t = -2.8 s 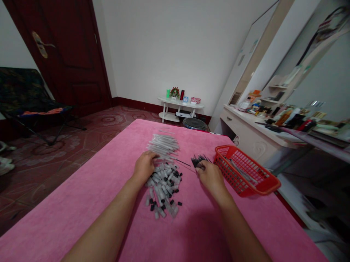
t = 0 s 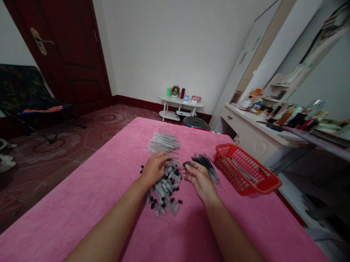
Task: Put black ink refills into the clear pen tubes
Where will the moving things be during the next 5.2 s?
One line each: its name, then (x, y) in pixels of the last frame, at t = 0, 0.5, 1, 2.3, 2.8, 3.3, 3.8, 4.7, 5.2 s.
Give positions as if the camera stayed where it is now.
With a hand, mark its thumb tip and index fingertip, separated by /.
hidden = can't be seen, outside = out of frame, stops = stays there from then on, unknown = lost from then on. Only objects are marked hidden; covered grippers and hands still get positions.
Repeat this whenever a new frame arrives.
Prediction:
clear pen tube: (170, 160) (172, 162) (172, 164) (174, 166) (174, 166) (174, 167) (174, 167) (152, 149) (155, 152)
black pen end plug: (184, 165) (181, 165) (181, 165) (182, 167) hidden hidden hidden (140, 145) (143, 146)
left hand: (168, 161)/(174, 161) (168, 163)/(175, 162) (168, 163)/(175, 162) (170, 165)/(177, 164) (171, 166)/(178, 166) (172, 166)/(178, 166) (172, 166)/(179, 168) (152, 148)/(150, 147) (155, 150)/(153, 149)
right hand: (186, 166)/(186, 165) (182, 166)/(183, 165) (183, 166)/(183, 165) (184, 166)/(183, 173) (183, 166)/(184, 174) (184, 167)/(184, 174) (183, 167)/(184, 178) (183, 177)/(179, 172) (181, 183)/(182, 178)

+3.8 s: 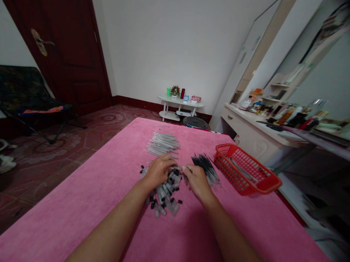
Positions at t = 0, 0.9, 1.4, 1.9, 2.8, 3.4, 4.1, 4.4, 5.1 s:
clear pen tube: (174, 167) (152, 149) (155, 152) (156, 152) (162, 155) (170, 158) (175, 163) (206, 149) hidden
black pen end plug: hidden (140, 145) (143, 147) (144, 147) (149, 150) (153, 151) (163, 153) (196, 139) hidden
translucent pen cap: hidden hidden hidden (184, 183) (185, 164) (185, 164) (184, 170) (216, 157) hidden
left hand: (172, 167)/(179, 168) (152, 148)/(150, 147) (155, 150)/(153, 149) (155, 150)/(153, 149) (162, 151)/(160, 151) (167, 153)/(163, 153) (178, 161)/(170, 159) (159, 147)/(160, 148) (144, 149)/(146, 149)
right hand: (183, 167)/(184, 178) (183, 177)/(179, 172) (181, 183)/(182, 178) (187, 187)/(184, 186) (185, 162)/(188, 163) (186, 165)/(184, 164) (182, 168)/(184, 171) (212, 156)/(210, 157) (236, 156)/(234, 153)

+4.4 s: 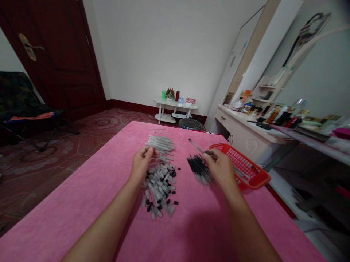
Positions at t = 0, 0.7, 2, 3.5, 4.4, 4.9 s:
black ink refill: hidden hidden hidden (177, 161) (177, 160) (164, 156)
left hand: (154, 149)/(155, 151) (139, 152)/(141, 152) (152, 162)/(154, 164) (153, 156)/(156, 152) (149, 164)/(159, 157) (153, 162)/(161, 156)
right hand: (205, 156)/(203, 157) (227, 154)/(226, 152) (192, 170)/(192, 168) (187, 166)/(184, 165) (192, 164)/(189, 164) (186, 161)/(186, 156)

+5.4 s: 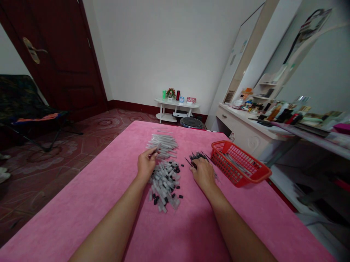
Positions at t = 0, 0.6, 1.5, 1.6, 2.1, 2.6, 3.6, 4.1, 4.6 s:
clear pen tube: (161, 150) (168, 155) (172, 160) (172, 161) (173, 162) (174, 163) (174, 165) (174, 165) (154, 146)
black pen end plug: hidden (185, 166) (182, 163) (182, 163) (182, 165) (183, 165) hidden hidden (150, 139)
left hand: (157, 153)/(159, 147) (159, 161)/(169, 156) (163, 164)/(172, 161) (163, 164)/(173, 161) (166, 164)/(174, 161) (167, 165)/(176, 163) (167, 165)/(175, 164) (167, 165)/(176, 163) (159, 150)/(157, 147)
right hand: (191, 167)/(191, 163) (187, 170)/(185, 169) (183, 166)/(181, 165) (183, 166)/(181, 165) (184, 166)/(182, 166) (184, 164)/(183, 170) (183, 165)/(184, 172) (183, 164)/(184, 171) (176, 185)/(176, 181)

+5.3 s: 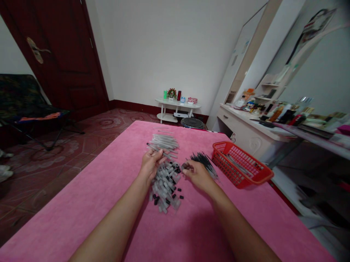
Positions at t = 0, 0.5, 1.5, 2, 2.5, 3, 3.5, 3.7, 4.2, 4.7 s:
clear pen tube: (157, 151) (166, 157) (175, 160) (178, 163) (233, 149) (242, 167) hidden hidden hidden hidden
black pen end plug: (148, 144) (156, 147) (160, 152) (165, 153) (221, 141) hidden hidden hidden hidden hidden
translucent pen cap: (184, 170) (182, 167) (185, 164) (186, 169) (243, 155) hidden hidden hidden hidden hidden
left hand: (164, 151)/(161, 150) (172, 154)/(168, 154) (175, 155)/(168, 156) (183, 162)/(176, 160) (156, 151)/(158, 149) (155, 161)/(159, 158) (156, 161)/(157, 160) (154, 157)/(158, 155) (156, 151)/(158, 150) (158, 154)/(161, 152)
right hand: (185, 171)/(182, 171) (183, 169)/(181, 169) (186, 166)/(183, 166) (185, 171)/(185, 174) (238, 153)/(239, 152) (201, 167)/(200, 166) (199, 171)/(199, 172) (196, 167)/(195, 168) (193, 163)/(190, 163) (195, 163)/(191, 162)

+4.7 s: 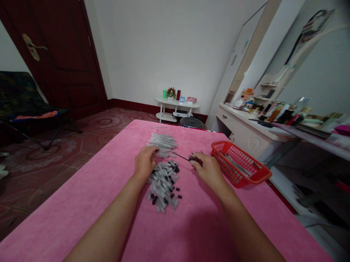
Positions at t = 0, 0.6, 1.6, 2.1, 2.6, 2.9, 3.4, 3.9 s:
clear pen tube: (162, 151) (168, 158) (170, 158) (172, 161) (173, 163) stops
left hand: (156, 154)/(160, 151) (162, 159)/(167, 158) (164, 160)/(169, 159) (167, 163)/(171, 162) stops
right hand: (193, 162)/(189, 162) (192, 160)/(190, 158) (186, 171)/(183, 171) (185, 166)/(183, 165) (185, 166)/(184, 165) (187, 163)/(187, 170) (185, 162)/(186, 174) (185, 163)/(186, 170)

